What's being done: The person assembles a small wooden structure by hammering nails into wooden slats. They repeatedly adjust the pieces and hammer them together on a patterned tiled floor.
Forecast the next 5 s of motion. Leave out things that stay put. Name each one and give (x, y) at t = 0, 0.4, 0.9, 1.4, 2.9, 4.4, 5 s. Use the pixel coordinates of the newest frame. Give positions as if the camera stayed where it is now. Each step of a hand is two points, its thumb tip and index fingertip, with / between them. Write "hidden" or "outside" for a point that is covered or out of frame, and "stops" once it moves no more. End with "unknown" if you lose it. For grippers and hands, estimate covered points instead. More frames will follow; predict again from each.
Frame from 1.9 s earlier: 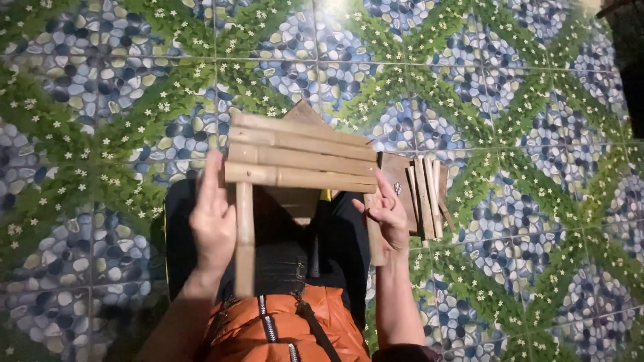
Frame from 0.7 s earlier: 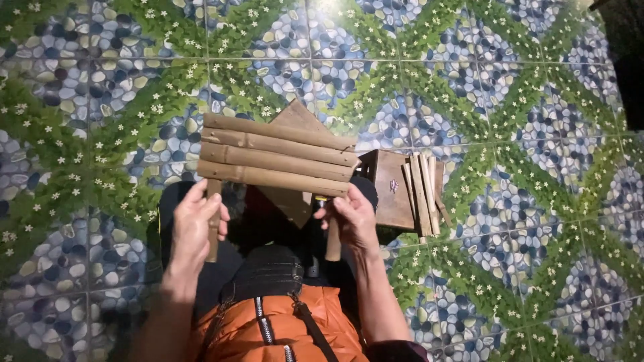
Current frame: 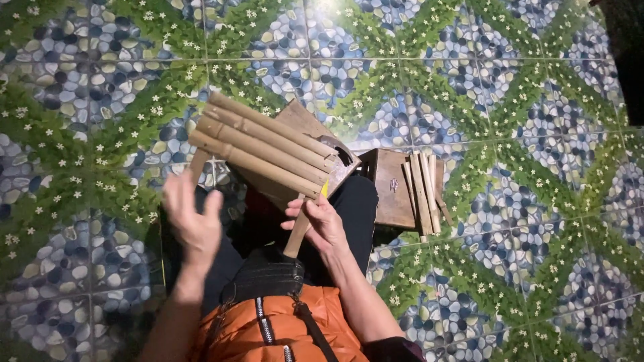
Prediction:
bamboo slat panel: (262, 151) (278, 155) (278, 157) (274, 147) stops
claw hammer with yellow and black handle: (323, 195) (323, 195) (322, 200) (346, 194) (359, 213) (356, 208) (345, 209)
left hand: (218, 191)/(191, 171) (297, 232)/(291, 224) (275, 229)/(274, 212) (268, 221)/(268, 204) (279, 206)/(288, 177) (292, 189)/(305, 159) (286, 176)/(306, 158)
right hand: (306, 203)/(303, 192) (297, 207)/(300, 195) (314, 216)/(328, 197) (324, 197)/(327, 187) (344, 240)/(350, 212) (347, 237)/(352, 213) (341, 235)/(340, 217)

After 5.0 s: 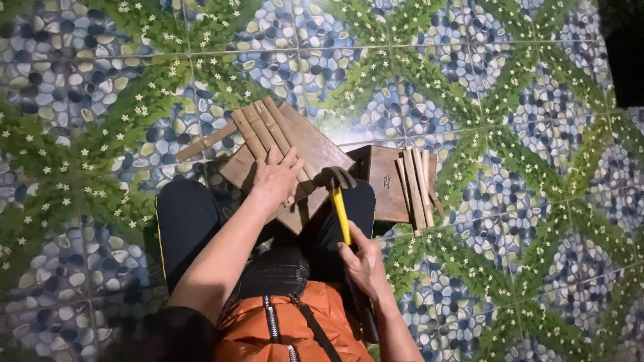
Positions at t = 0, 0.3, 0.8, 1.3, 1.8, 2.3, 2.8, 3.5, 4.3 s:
right hand: (340, 243)/(337, 224) (346, 242)/(350, 216) (348, 241)/(353, 217) (338, 240)/(334, 227) (340, 238)/(338, 221) (349, 237)/(354, 211) (343, 237)/(345, 213) (345, 237)/(348, 212) (349, 237)/(356, 213)

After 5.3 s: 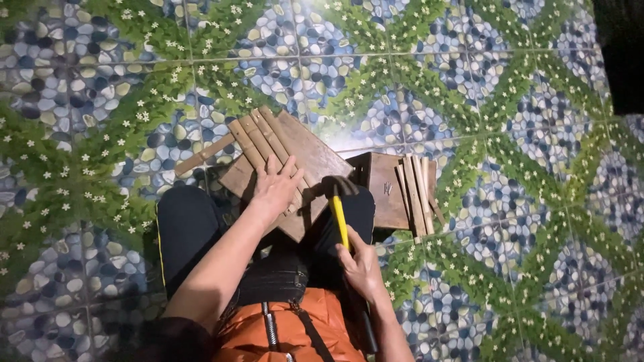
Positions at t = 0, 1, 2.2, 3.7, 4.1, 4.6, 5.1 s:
claw hammer with yellow and black handle: (347, 254) (357, 248) (365, 242) (361, 252) (348, 252) (339, 254) (343, 255)
left hand: (277, 192)/(302, 170) (280, 195)/(301, 171) (290, 202)/(300, 172) (270, 195)/(302, 171) (271, 195)/(302, 171) (274, 195)/(302, 172) (305, 177)/(299, 177)
right hand: (340, 245)/(340, 227) (348, 241)/(351, 216) (349, 233)/(350, 212) (354, 246)/(361, 219) (341, 244)/(341, 220) (339, 249)/(332, 229) (331, 247)/(330, 240)

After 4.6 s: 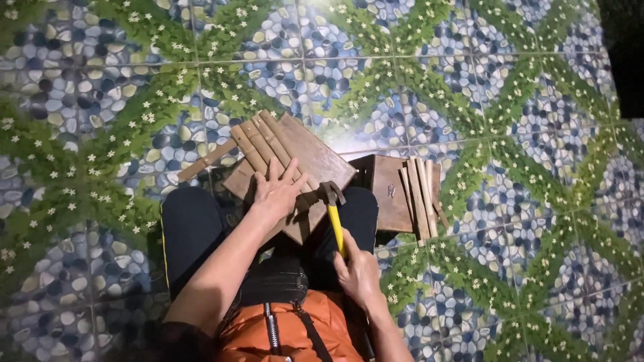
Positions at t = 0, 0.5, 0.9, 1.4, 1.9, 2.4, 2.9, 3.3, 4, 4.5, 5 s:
claw hammer with yellow and black handle: (343, 257) (346, 259) (349, 254) (347, 255) (348, 252) (356, 252) (351, 251) (345, 255) (340, 254) (348, 254) (340, 257)
left hand: (278, 198)/(306, 176) (309, 181)/(304, 180) (311, 185)/(311, 166) (311, 179)/(310, 170) (309, 179)/(311, 165) (307, 178)/(306, 171) (309, 182)/(312, 167) (311, 177)/(311, 167) stops
right hand: (343, 253)/(336, 233) (335, 250)/(334, 243) (342, 235)/(337, 218) (339, 232)/(333, 222) (339, 232)/(336, 219) (350, 236)/(345, 218) (344, 232)/(337, 221) (335, 231)/(332, 238) (329, 233)/(329, 246) (338, 234)/(334, 223) (330, 236)/(330, 243)

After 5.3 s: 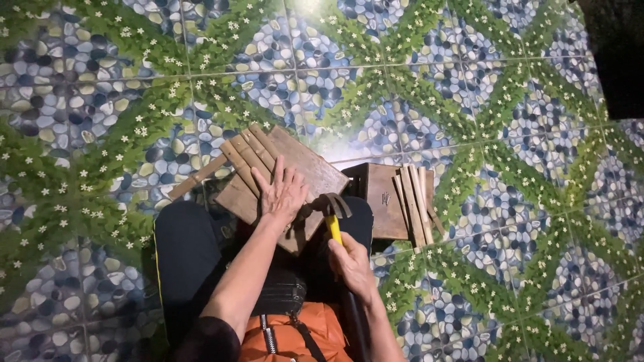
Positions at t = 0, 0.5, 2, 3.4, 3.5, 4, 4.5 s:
claw hammer with yellow and black handle: (342, 265) (335, 264) (342, 260) (356, 260) (354, 262) (329, 265) (333, 264)
right hand: (330, 241)/(332, 249) (323, 240)/(319, 247) (329, 234)/(327, 238) (348, 239)/(344, 246) (343, 240)/(341, 246) (314, 241)/(311, 245) (320, 241)/(321, 249)

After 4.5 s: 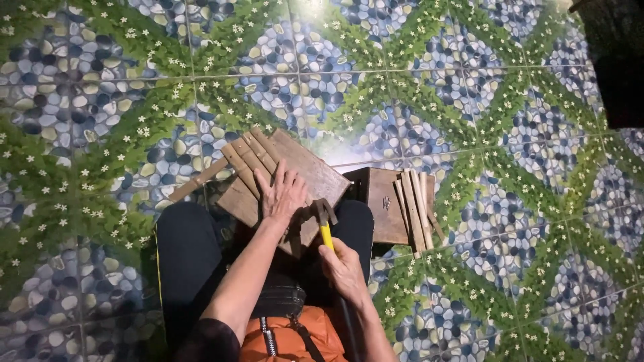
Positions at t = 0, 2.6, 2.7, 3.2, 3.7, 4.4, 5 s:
claw hammer with yellow and black handle: (334, 269) (316, 283) (315, 284) (327, 273) (349, 267) (357, 262) (341, 268)
right hand: (322, 246)/(322, 254) (305, 263)/(308, 255) (304, 263)/(306, 253) (312, 251)/(313, 247) (345, 233)/(330, 235) (353, 228)/(338, 228) (332, 238)/(323, 242)

